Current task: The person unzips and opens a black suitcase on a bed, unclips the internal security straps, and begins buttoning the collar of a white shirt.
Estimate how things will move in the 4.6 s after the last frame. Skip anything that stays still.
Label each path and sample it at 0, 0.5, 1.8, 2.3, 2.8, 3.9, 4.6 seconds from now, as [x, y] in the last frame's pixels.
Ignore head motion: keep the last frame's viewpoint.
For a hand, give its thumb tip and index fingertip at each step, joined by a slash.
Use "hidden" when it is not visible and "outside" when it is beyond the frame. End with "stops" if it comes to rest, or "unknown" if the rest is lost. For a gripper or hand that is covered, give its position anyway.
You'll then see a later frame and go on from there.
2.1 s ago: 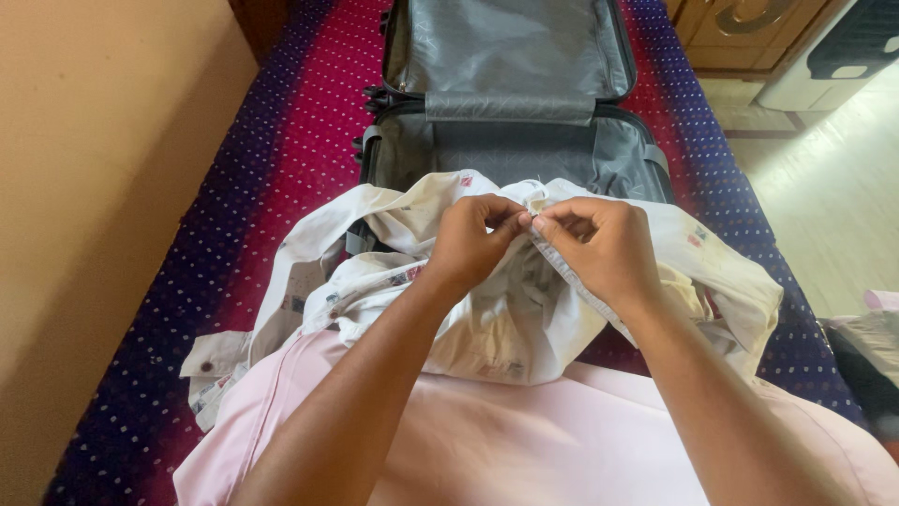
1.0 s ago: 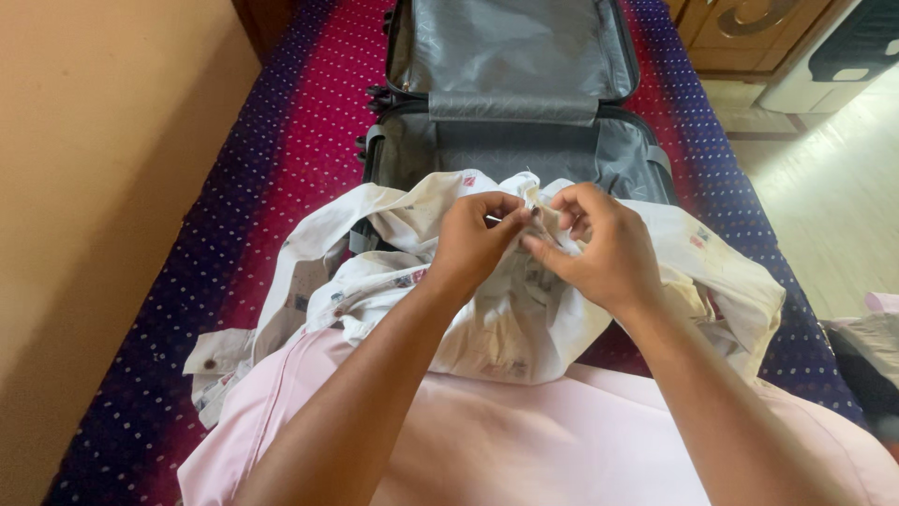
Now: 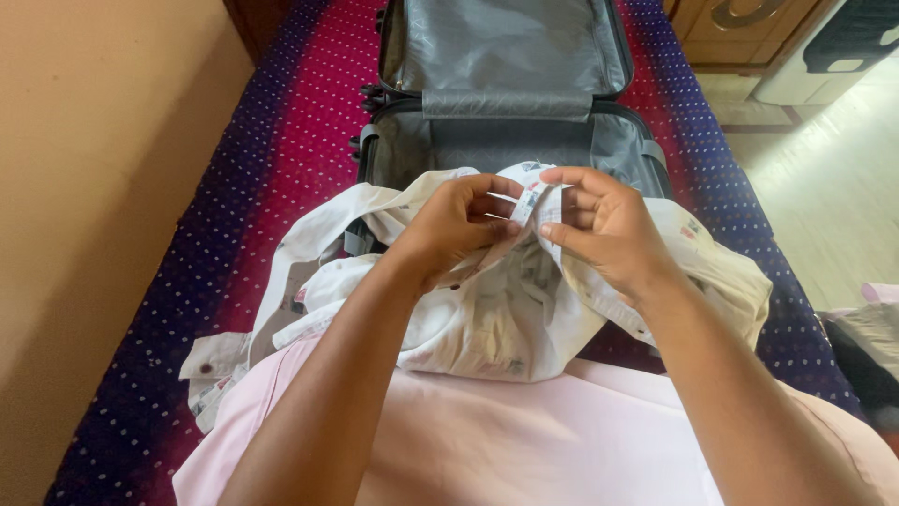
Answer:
left hand: [522, 228]/[527, 200] [525, 223]/[521, 205] [530, 231]/[525, 229] [527, 232]/[526, 221] [522, 224]/[525, 220] [527, 219]/[530, 229] [531, 218]/[535, 229]
right hand: [542, 230]/[540, 179] [550, 229]/[557, 170] [546, 229]/[560, 181] [544, 233]/[540, 205] [529, 233]/[529, 208] [534, 242]/[531, 218] [533, 235]/[538, 221]

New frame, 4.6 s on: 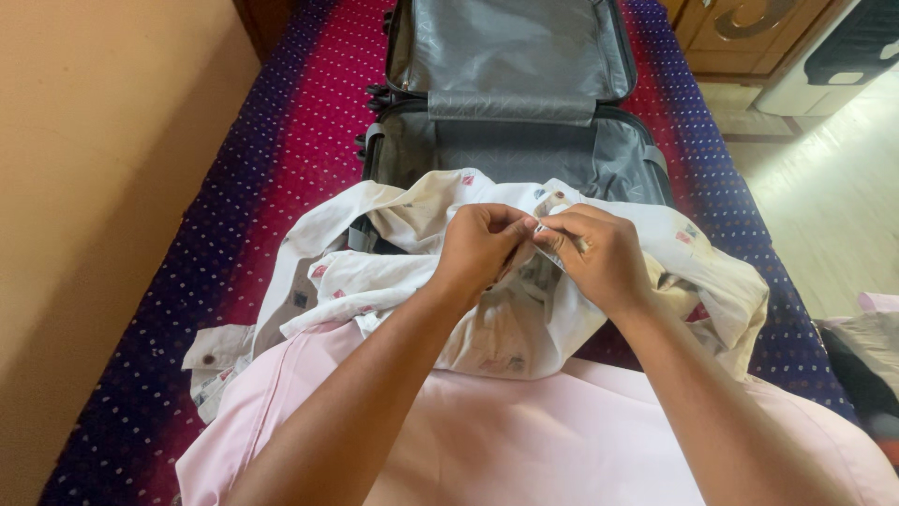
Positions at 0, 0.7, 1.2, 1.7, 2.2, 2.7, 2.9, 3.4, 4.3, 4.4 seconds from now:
left hand: [533, 219]/[537, 230] [533, 223]/[533, 218] [538, 217]/[536, 218] [528, 213]/[525, 219] [530, 209]/[530, 224] [494, 249]/[481, 222] [498, 231]/[480, 203] [518, 229]/[532, 206] [524, 221]/[524, 210] [524, 221]/[524, 210]
right hand: [535, 235]/[540, 222] [538, 238]/[545, 202] [551, 223]/[547, 214] [535, 232]/[539, 227] [540, 225]/[534, 227] [576, 225]/[601, 205] [579, 265]/[584, 232] [550, 232]/[547, 197] [540, 234]/[533, 199] [545, 233]/[536, 203]

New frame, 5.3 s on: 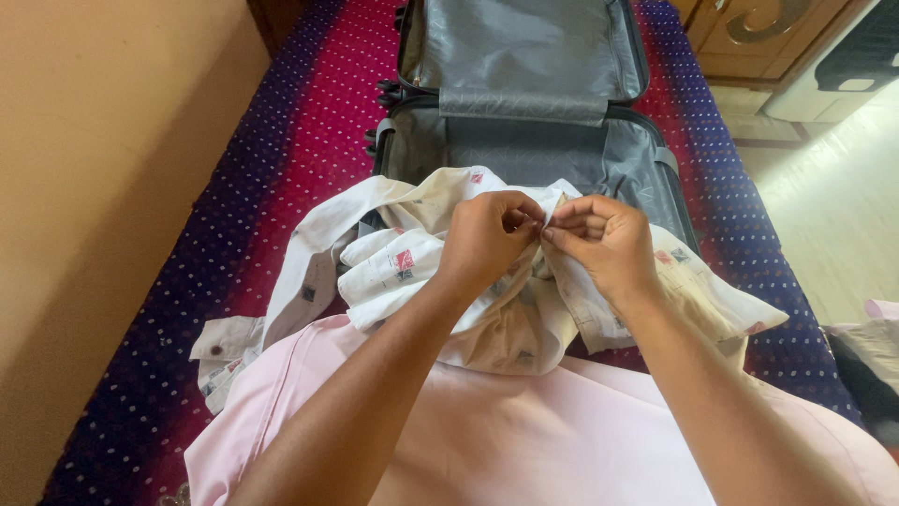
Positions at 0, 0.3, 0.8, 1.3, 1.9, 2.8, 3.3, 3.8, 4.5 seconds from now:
left hand: [536, 225]/[539, 218] [544, 219]/[541, 220] [530, 221]/[536, 230] [543, 219]/[536, 230] [535, 215]/[535, 233] [535, 231]/[520, 222] [514, 226]/[506, 208] [509, 237]/[509, 223] [543, 239]/[535, 221]
right hand: [549, 232]/[555, 217] [551, 230]/[556, 218] [535, 239]/[537, 219] [541, 233]/[544, 222] [541, 236]/[544, 222] [572, 208]/[562, 209] [541, 266]/[568, 238] [552, 286]/[553, 250] [568, 232]/[554, 200]

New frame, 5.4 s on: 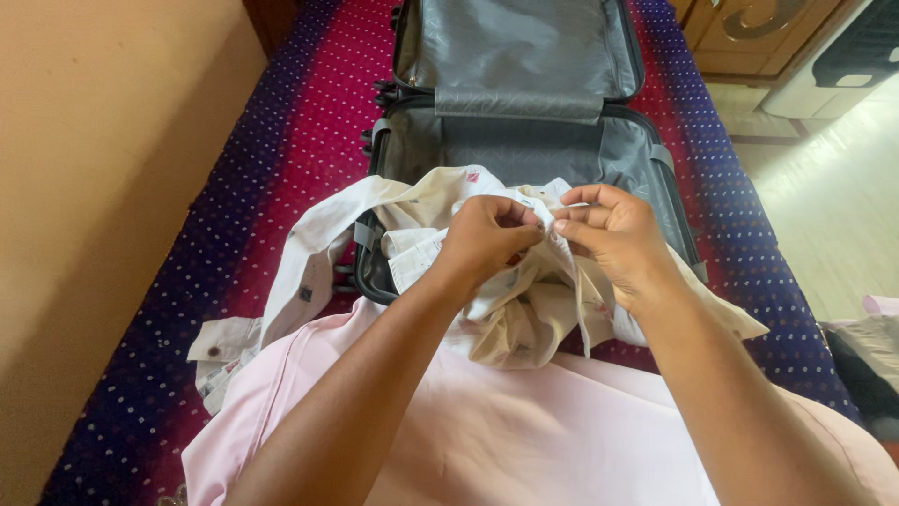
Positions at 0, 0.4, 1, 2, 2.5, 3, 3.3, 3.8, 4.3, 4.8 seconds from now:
left hand: [541, 235]/[536, 233] [538, 233]/[535, 227] [537, 229]/[535, 223] [526, 219]/[529, 226] [521, 214]/[533, 229] [528, 217]/[533, 220] [531, 225]/[512, 198] [538, 219]/[519, 193] [535, 220]/[517, 194] [523, 200]/[504, 187]
right hand: [559, 227]/[563, 204] [557, 225]/[569, 193] [559, 229]/[565, 199] [534, 233]/[536, 215] [535, 235]/[531, 218] [541, 227]/[543, 215] [546, 231]/[540, 217] [554, 229]/[553, 218] [550, 227]/[544, 217] [535, 243]/[557, 190]

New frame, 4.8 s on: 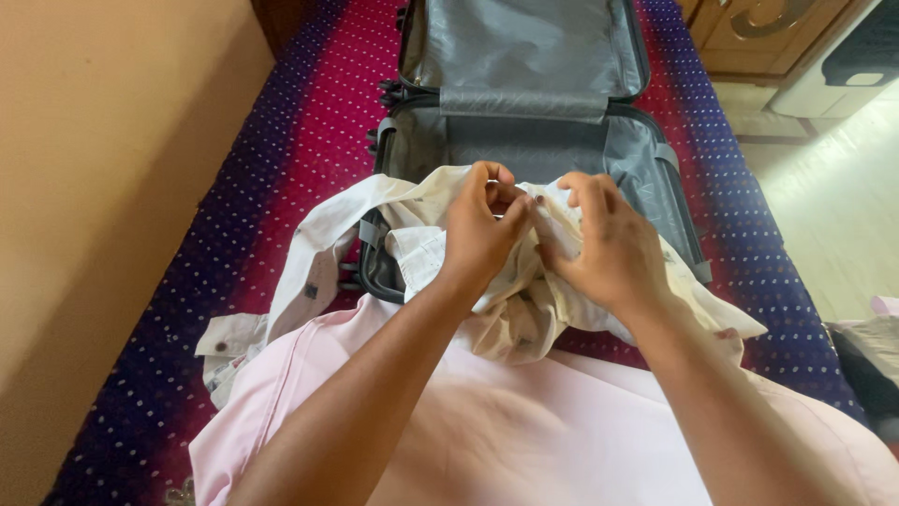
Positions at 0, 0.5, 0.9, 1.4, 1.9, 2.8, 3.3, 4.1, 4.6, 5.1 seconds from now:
white patterned button-up shirt: [523, 270] [521, 267] [520, 266] [517, 273] [528, 255] [554, 232] [527, 253] [514, 223] [482, 226] [568, 190]
left hand: [528, 196]/[509, 182] [509, 245]/[509, 227] [536, 231]/[537, 231] [527, 266]/[507, 271] [474, 255]/[482, 214] [374, 179]/[376, 167] [420, 145]/[438, 141] [445, 241]/[432, 230] [310, 204]/[328, 85] [318, 222]/[267, 85]
right hand: [539, 238]/[562, 186] [576, 224]/[574, 221] [564, 227]/[552, 223] [569, 256]/[541, 213] [666, 191]/[666, 162] [884, 101]/[859, 100] [683, 222]/[695, 167] [525, 240]/[531, 189] [534, 273]/[519, 199] [723, 236]/[725, 182]

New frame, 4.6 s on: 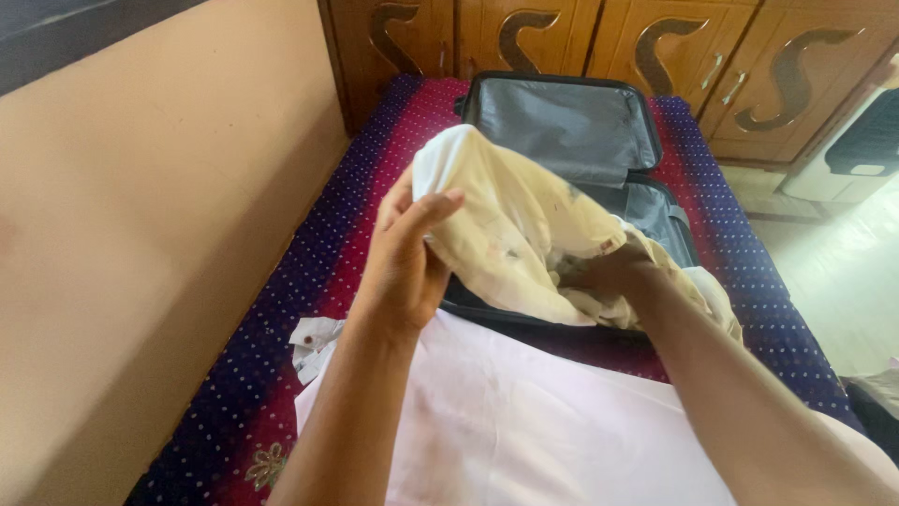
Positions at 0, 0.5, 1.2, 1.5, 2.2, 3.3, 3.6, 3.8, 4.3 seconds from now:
white patterned button-up shirt: [531, 242] [590, 220] [562, 360] [565, 378] [532, 365] [552, 319] [551, 327] stops
left hand: [461, 197]/[463, 146] [448, 216]/[430, 145] [498, 386]/[482, 285] [531, 456]/[525, 447] [519, 243]/[498, 215] [505, 219]/[493, 177] [451, 243]/[421, 238] [466, 213]/[450, 216] [540, 275]/[531, 232]
right hand: [564, 291]/[553, 237] [708, 267]/[710, 230] [731, 427]/[734, 341] [741, 402]/[754, 374] [615, 270]/[635, 232] [634, 231]/[670, 197] [618, 245]/[642, 213] [578, 254]/[589, 237] [603, 253]/[595, 229]

